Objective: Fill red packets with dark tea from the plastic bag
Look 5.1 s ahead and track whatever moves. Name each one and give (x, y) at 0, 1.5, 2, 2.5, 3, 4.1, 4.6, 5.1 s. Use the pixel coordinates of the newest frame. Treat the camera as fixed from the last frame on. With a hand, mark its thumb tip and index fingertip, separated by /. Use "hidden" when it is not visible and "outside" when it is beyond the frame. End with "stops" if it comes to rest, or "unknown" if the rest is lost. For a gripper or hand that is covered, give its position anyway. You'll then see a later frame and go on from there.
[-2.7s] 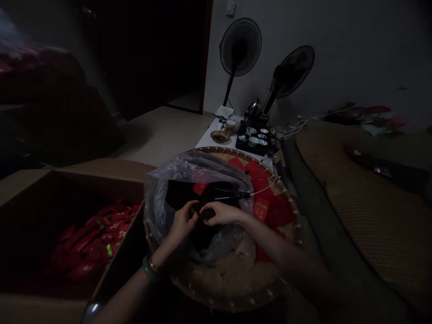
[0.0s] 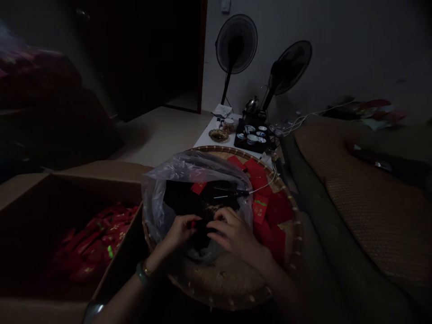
red foil tea packet: (198, 226) (206, 228) (207, 224) (207, 222) (208, 212) (217, 201) (221, 206) (220, 206)
left hand: (197, 230)/(203, 224) (206, 219)/(206, 221) (213, 221)/(211, 219) (219, 226)/(215, 221) (217, 213)/(214, 211) (227, 207)/(222, 202) (230, 210)/(226, 205) (229, 210)/(225, 205)
right hand: (210, 235)/(207, 227) (213, 218)/(210, 206) (210, 210)/(210, 210) (198, 208)/(206, 210) (227, 199)/(225, 184) (232, 201)/(226, 187) (229, 196)/(225, 190) (229, 197)/(224, 189)

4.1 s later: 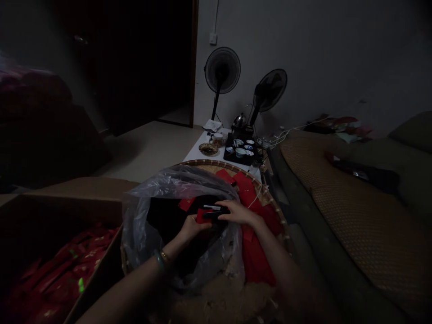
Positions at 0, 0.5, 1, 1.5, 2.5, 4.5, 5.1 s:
red foil tea packet: (204, 219) (208, 223) (207, 224) (207, 222) (205, 220) (184, 209) (189, 201)
left hand: (213, 225)/(210, 219) (217, 227)/(213, 222) (216, 227)/(213, 222) (216, 227)/(212, 223) (214, 226)/(210, 224) (183, 212)/(185, 207) (188, 206)/(183, 201)
right hand: (218, 218)/(213, 203) (216, 213)/(212, 206) (215, 213)/(212, 205) (217, 214)/(213, 205) (213, 210)/(211, 201) (186, 217)/(179, 215) (203, 201)/(198, 196)

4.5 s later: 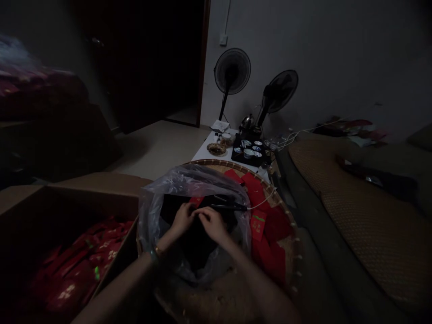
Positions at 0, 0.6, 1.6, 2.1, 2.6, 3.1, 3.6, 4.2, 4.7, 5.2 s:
red foil tea packet: hidden hidden (217, 206) (210, 229) (209, 243) (207, 244) (205, 241) (204, 233) (208, 229) (205, 233)
left hand: (195, 209)/(197, 204) (199, 204)/(194, 199) (194, 197)/(193, 198) (211, 227)/(210, 228) (209, 238)/(209, 239) (209, 239)/(205, 243) (204, 240)/(206, 247) (204, 237)/(207, 231) (201, 234)/(204, 225) (198, 239)/(201, 229)
right hand: (200, 214)/(193, 211) (214, 199)/(209, 194) (225, 204)/(225, 206) (215, 228)/(217, 210) (212, 232)/(208, 219) (212, 232)/(206, 222) (212, 231)/(212, 233) (213, 233)/(213, 235) (219, 231)/(219, 235) (213, 235)/(205, 233)

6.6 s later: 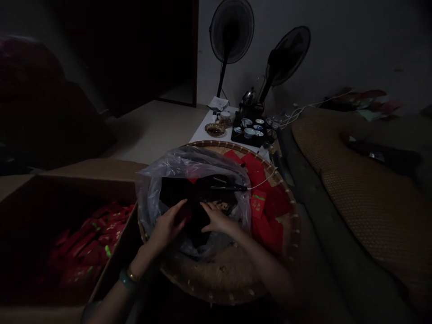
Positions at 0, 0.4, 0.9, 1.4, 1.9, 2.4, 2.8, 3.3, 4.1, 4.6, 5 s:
red foil tea packet: (184, 219) (180, 219) (179, 218) (179, 217) (185, 217) (187, 219) (186, 218) (187, 216) (190, 217) (191, 215) (192, 213)
handful of dark tea leaves: hidden hidden hidden (208, 213) (210, 212) (212, 214) (212, 215) (198, 211) (195, 211) hidden hidden
left hand: (186, 218)/(186, 200) (178, 211)/(184, 205) (176, 211)/(184, 204) (178, 211)/(180, 207) (181, 209)/(183, 208) (181, 212)/(187, 209) (184, 214)/(190, 209) (186, 217)/(194, 210) (186, 218)/(193, 210) (187, 216)/(195, 204) (186, 214)/(190, 207)
right hand: (204, 232)/(201, 203) (204, 237)/(195, 218) (202, 228)/(198, 220) (206, 218)/(201, 210) (217, 213)/(211, 204) (210, 221)/(209, 207) (216, 207)/(210, 207) (199, 221)/(192, 206) (200, 213)/(190, 209) (198, 213)/(193, 211) (203, 206)/(198, 202)

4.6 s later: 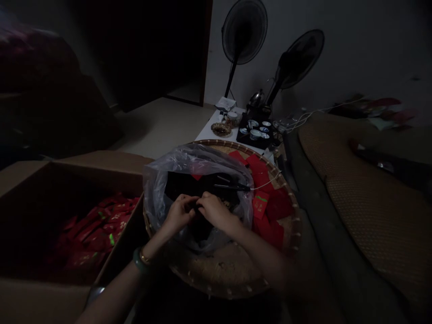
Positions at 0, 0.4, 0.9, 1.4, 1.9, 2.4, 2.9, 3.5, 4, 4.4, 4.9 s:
red foil tea packet: (194, 210) (196, 208) (197, 209) (197, 209) (196, 210) (195, 211) (204, 210) (204, 211) (208, 215) (208, 217) (208, 222)
left hand: (191, 210)/(199, 199) (190, 208)/(194, 202) (191, 209)/(196, 202) (190, 210)/(195, 204) (191, 210)/(193, 202) (192, 209)/(193, 200) (200, 222)/(205, 210) (209, 219)/(209, 215) (211, 223)/(211, 216) (207, 205)/(207, 209) (211, 213)/(209, 215)
right hand: (202, 208)/(197, 206) (207, 201)/(202, 197) (204, 208)/(196, 201) (211, 206)/(205, 200) (208, 208)/(202, 207) (199, 216)/(199, 215) (220, 208)/(215, 209) (226, 200)/(225, 195) (212, 216)/(212, 209) (215, 208)/(217, 202) (212, 211)/(214, 212)

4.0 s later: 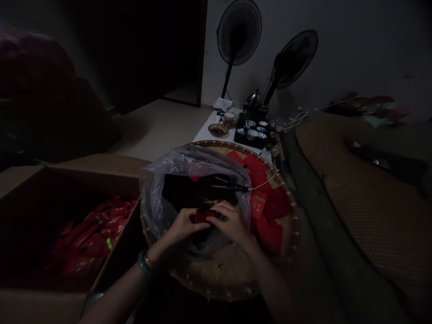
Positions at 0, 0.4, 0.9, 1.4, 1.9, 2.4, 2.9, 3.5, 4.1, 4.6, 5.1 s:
red foil tea packet: (205, 217) (206, 219) (206, 224) (205, 226) (206, 224) (208, 209) (216, 199) (220, 205) stops
left hand: (208, 225)/(209, 218) (204, 207)/(205, 210) (208, 215)/(206, 217) (210, 214)/(207, 221) (216, 218)/(215, 215) (217, 206)/(215, 204) (225, 202)/(221, 198) (229, 203)/(226, 201) stops
right hand: (209, 218)/(209, 211) (213, 210)/(214, 203) (210, 213)/(212, 214) (211, 212)/(214, 212) (212, 208)/(213, 210) (225, 190)/(224, 177) (228, 198)/(224, 183) (226, 195)/(224, 188) (225, 196)/(222, 188) (224, 196)/(222, 189) (223, 193)/(221, 184)

